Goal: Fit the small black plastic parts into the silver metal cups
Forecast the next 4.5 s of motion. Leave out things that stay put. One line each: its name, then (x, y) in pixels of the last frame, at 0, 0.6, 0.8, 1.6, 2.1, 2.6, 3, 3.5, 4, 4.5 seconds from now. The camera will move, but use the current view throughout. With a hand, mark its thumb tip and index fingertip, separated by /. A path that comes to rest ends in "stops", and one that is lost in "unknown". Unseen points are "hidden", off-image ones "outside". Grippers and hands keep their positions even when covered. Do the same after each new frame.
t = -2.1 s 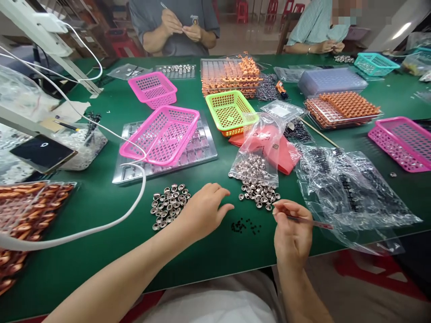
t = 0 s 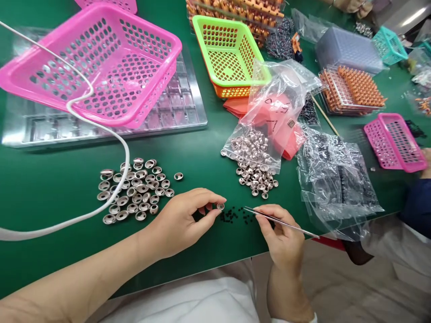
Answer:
metal tweezers: (281, 223) (281, 225) (278, 226) (279, 227) (283, 236) (267, 235) (266, 237) (271, 236) (265, 237) (261, 239)
small black plastic part: hidden hidden (240, 210) (242, 209) (236, 210) (224, 209) (224, 209) (228, 208) (223, 208) (222, 210)
right hand: (260, 217)/(261, 213) (256, 218)/(256, 216) (255, 219)/(255, 217) (255, 219)/(255, 217) (253, 223)/(256, 223) (241, 222)/(241, 221) (240, 223)/(239, 223) (243, 221)/(245, 221) (240, 223)/(240, 223) (237, 224)/(235, 223)

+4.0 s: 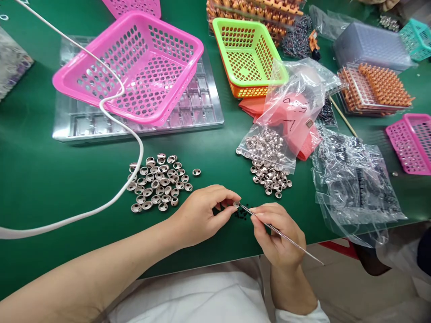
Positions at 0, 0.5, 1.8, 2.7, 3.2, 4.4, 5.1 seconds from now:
metal tweezers: (281, 234) (276, 236) (270, 242) (272, 239) (273, 239) (273, 239) (270, 245)
right hand: (254, 220)/(256, 219) (251, 220)/(251, 219) (248, 222)/(246, 220) (248, 220)/(248, 219) (248, 221)/(249, 219) (250, 223)/(250, 219) (249, 226)/(245, 222)

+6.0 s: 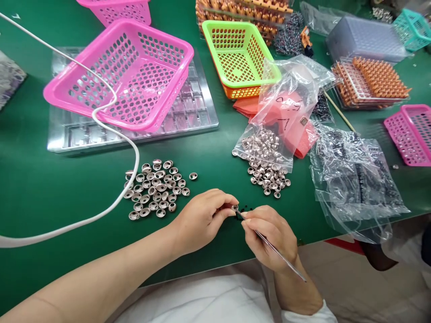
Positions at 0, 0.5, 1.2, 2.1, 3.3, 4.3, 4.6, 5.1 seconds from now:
metal tweezers: (271, 246) (272, 245) (272, 244) (273, 271) (266, 282) (265, 285) (268, 283) (266, 268)
silver metal cup: (235, 207) (235, 207) (235, 207) (242, 223) (245, 237) (245, 236) (245, 237) (243, 227)
small black plastic part: (235, 208) (235, 208) (235, 208) (242, 223) hidden hidden hidden hidden
left hand: (229, 207)/(236, 207) (230, 207)/(237, 207) (231, 207)/(237, 208) (239, 223)/(247, 223) (242, 235)/(251, 241) (241, 237)/(249, 239) (240, 238)/(248, 240) (238, 229)/(247, 230)
right hand: (248, 226)/(245, 224) (249, 227)/(246, 224) (249, 225)/(247, 223) (255, 233)/(248, 230) (261, 255)/(244, 250) (264, 262)/(244, 247) (257, 253)/(244, 249) (251, 239)/(241, 237)

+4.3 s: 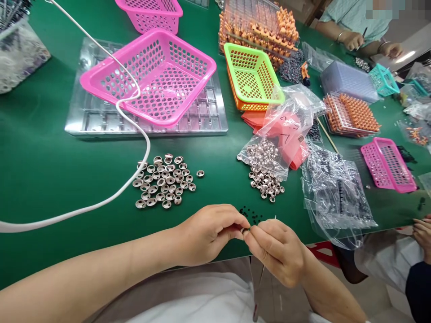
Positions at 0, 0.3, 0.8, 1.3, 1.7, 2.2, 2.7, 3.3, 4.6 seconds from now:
metal tweezers: (262, 273) (264, 272) (262, 260) (276, 261) (273, 259) (261, 260) (262, 269) (275, 264) (283, 249)
silver metal cup: (245, 231) (245, 231) (244, 223) (245, 221) (245, 222) (244, 225) (243, 228) (244, 225) hidden
left hand: (242, 231)/(249, 233) (242, 231)/(248, 234) (240, 224)/(247, 225) (244, 225)/(247, 220) (243, 224)/(247, 222) (242, 226)/(248, 226) (241, 228)/(249, 230) (242, 227)/(247, 225) (192, 189)/(193, 190)
right hand: (261, 253)/(244, 240) (255, 246)/(243, 242) (249, 235)/(241, 232) (254, 226)/(255, 224) (252, 228)/(251, 225) (249, 235)/(242, 230) (250, 242)/(240, 238) (251, 231)/(250, 232) (263, 216)/(270, 218)

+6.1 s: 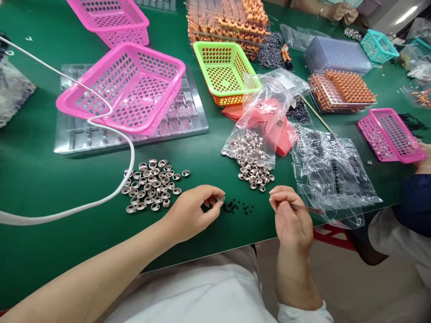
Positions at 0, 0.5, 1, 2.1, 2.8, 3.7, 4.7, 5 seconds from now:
metal tweezers: (303, 208) (281, 206) (270, 207) (265, 211) (265, 212) (263, 219) (262, 220) (259, 224)
small black plastic part: hidden hidden hidden (232, 198) (232, 199) (232, 199) (222, 201) (219, 203)
left hand: (219, 202)/(224, 198) (219, 201)/(224, 199) (219, 201)/(223, 198) (220, 201)/(223, 198) (220, 202)/(223, 198) (220, 202)/(224, 200) (225, 207)/(223, 203) (227, 209)/(218, 205)
right hand: (283, 202)/(274, 199) (282, 206)/(265, 199) (255, 206)/(253, 200) (249, 208)/(248, 204) (248, 209)/(247, 205) (247, 212)/(246, 208) (243, 213)/(245, 211) (239, 217)/(241, 214)

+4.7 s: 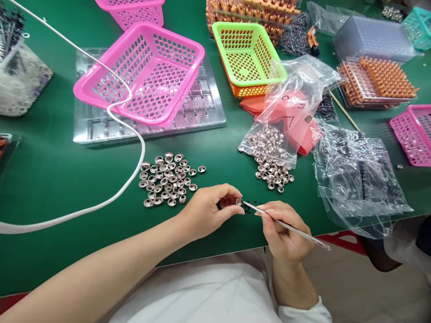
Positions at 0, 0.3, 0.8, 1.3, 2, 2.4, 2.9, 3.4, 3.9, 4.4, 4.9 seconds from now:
metal tweezers: (286, 225) (282, 229) (279, 231) (277, 231) (277, 233) (276, 235) (277, 234) (286, 236) (274, 246) (266, 242) (265, 246)
silver metal cup: (239, 202) (238, 202) (237, 202) (238, 202) (239, 201) (239, 201) (239, 201) (240, 201) (243, 210) (246, 219) (247, 222)
small black plastic part: (242, 202) (239, 203) (239, 203) (239, 203) (240, 202) (241, 202) (241, 202) (240, 202) (244, 211) (246, 219) hidden
left hand: (243, 207)/(241, 202) (245, 209)/(236, 204) (242, 209)/(235, 204) (242, 209)/(236, 204) (240, 207)/(238, 204) (241, 206)/(238, 203) (241, 206)/(238, 203) (242, 206)/(239, 203) (245, 216)/(242, 212) (248, 222)/(244, 220) (247, 226)/(246, 223)
right hand: (263, 215)/(268, 215) (258, 219)/(263, 217) (256, 221)/(259, 218) (255, 221)/(257, 218) (256, 221)/(257, 218) (255, 221)/(256, 219) (256, 220)/(257, 219) (267, 225)/(268, 221) (259, 223)/(254, 219) (255, 230)/(246, 227) (256, 235)/(246, 229)

